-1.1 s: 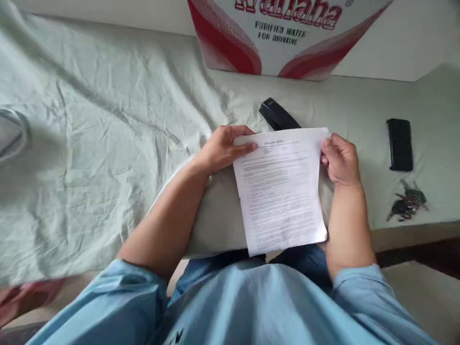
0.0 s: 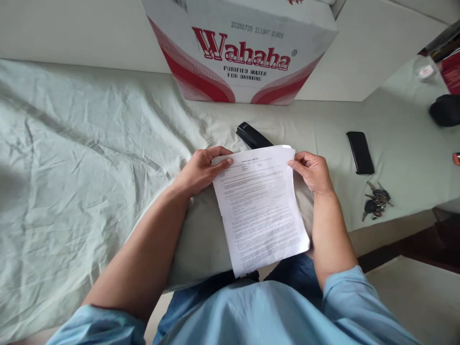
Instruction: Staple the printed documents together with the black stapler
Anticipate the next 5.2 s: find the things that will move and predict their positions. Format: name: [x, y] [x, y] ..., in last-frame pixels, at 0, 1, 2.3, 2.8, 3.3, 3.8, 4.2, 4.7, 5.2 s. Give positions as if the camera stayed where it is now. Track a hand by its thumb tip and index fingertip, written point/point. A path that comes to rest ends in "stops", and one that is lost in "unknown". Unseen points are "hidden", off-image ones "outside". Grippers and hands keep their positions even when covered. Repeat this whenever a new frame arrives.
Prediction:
stack of printed white documents: [261, 209] [265, 192] [270, 181] [264, 184] [259, 186] [254, 171] [244, 138] [284, 149] [282, 161]
left hand: [236, 160]/[234, 162] [240, 160]/[237, 165] [229, 151]/[237, 155] [227, 148]/[234, 157] [220, 142]/[232, 153] [222, 143]/[223, 148] [207, 130]/[213, 131] [205, 153]/[205, 121] [226, 150]/[220, 149]
right hand: [284, 163]/[290, 164] [297, 155]/[296, 155] [300, 150]/[300, 146] [293, 152]/[291, 154] [297, 150]/[297, 156] [308, 152]/[305, 147] [311, 185]/[297, 168] [311, 197]/[329, 170] [299, 198]/[307, 179]

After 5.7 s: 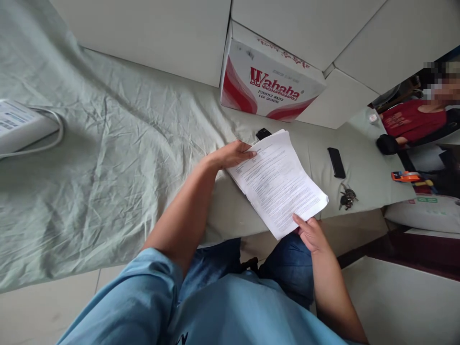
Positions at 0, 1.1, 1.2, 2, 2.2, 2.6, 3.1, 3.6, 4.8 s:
stack of printed white documents: [277, 183] [269, 200] [267, 202] [263, 200] [263, 201] stops
black stapler: [264, 135] [264, 135] [264, 135] [264, 135] [264, 135] [264, 135] [264, 138] [251, 135] [250, 146]
left hand: [258, 156]/[241, 160] [257, 162]/[248, 166] [257, 163]/[248, 167] [254, 158]/[241, 167] [254, 157]/[245, 167] [245, 158]/[241, 161] [243, 158]/[240, 152] stops
right hand: [294, 212]/[293, 205] [287, 175]/[283, 177] [289, 173]/[285, 175] [288, 162]/[286, 166] [294, 157]/[291, 167] [290, 156]/[291, 165] [263, 138]/[269, 142] [251, 134]/[255, 141] [242, 124]/[242, 122]

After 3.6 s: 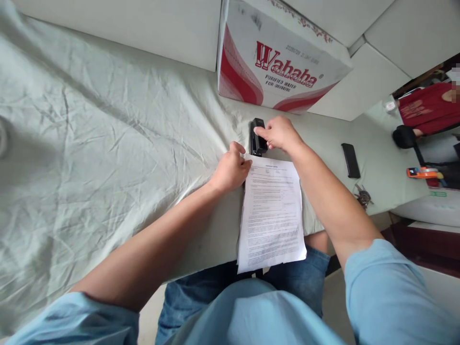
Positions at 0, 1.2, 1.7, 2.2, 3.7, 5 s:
stack of printed white documents: [272, 214] [271, 215] [269, 218] [271, 214] [278, 189] [281, 190]
black stapler: [258, 137] [255, 146] [255, 152] [264, 127] stops
left hand: [247, 163]/[243, 155] [247, 163]/[246, 155] [245, 171]/[250, 155] [252, 171]/[254, 159] [252, 154]/[255, 159] [258, 169]/[257, 163]
right hand: [256, 131]/[261, 139] [245, 118]/[244, 115] [248, 122]/[246, 122] [289, 97]/[282, 105] [305, 153]/[303, 150] [311, 153]/[306, 152]

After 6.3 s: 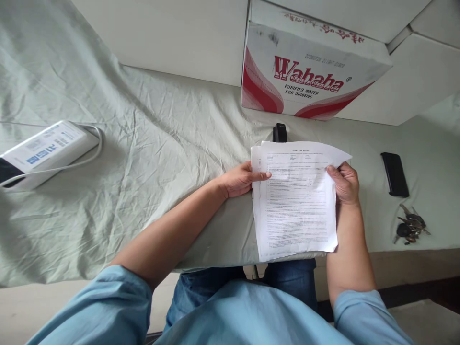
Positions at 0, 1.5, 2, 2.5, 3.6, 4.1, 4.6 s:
stack of printed white documents: [296, 200] [295, 203] [294, 201] [291, 196] [309, 197] [307, 174] [306, 239]
left hand: [273, 175]/[277, 172] [272, 170]/[277, 172] [272, 169]/[276, 172] [269, 162]/[273, 167] [245, 182]/[247, 170] unknown
right hand: [327, 167]/[327, 162] [328, 167]/[332, 170] [326, 166]/[331, 170] [331, 168]/[325, 156] [330, 205]/[338, 192] [325, 203]/[330, 184] [373, 223]/[352, 194]

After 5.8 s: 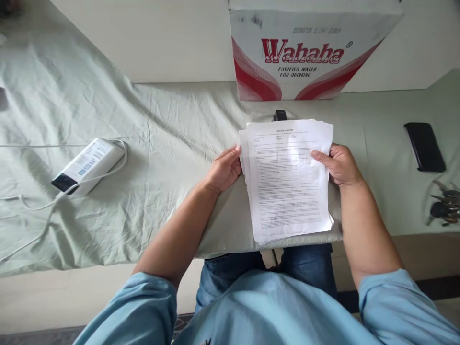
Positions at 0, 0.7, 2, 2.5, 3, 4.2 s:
left hand: [245, 144]/[252, 150] [249, 148]/[253, 159] [251, 152]/[257, 155] stops
right hand: [309, 153]/[308, 150] [321, 147]/[320, 142] [315, 148]/[316, 145] [319, 145]/[324, 146] [315, 148]/[317, 147] [309, 150]/[313, 148]

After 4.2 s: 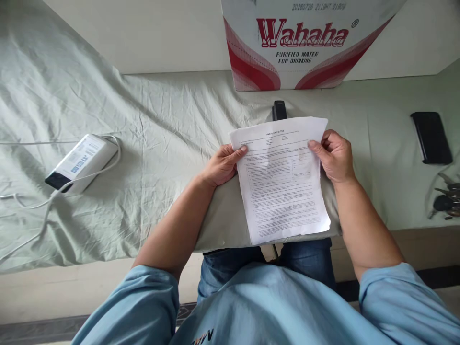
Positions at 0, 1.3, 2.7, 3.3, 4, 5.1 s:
stack of printed white documents: [282, 180] [278, 167] [290, 196] [290, 192] [278, 189] [291, 148]
left hand: [249, 146]/[254, 151] [241, 139]/[251, 143] [254, 146]/[264, 157] [253, 146]/[265, 155] [248, 141]/[264, 153] [243, 136]/[255, 132]
right hand: [309, 143]/[313, 141] [308, 182]/[307, 179] [333, 174]/[338, 173] [332, 166]/[336, 163] [338, 163]/[346, 163] [322, 194]/[336, 173]

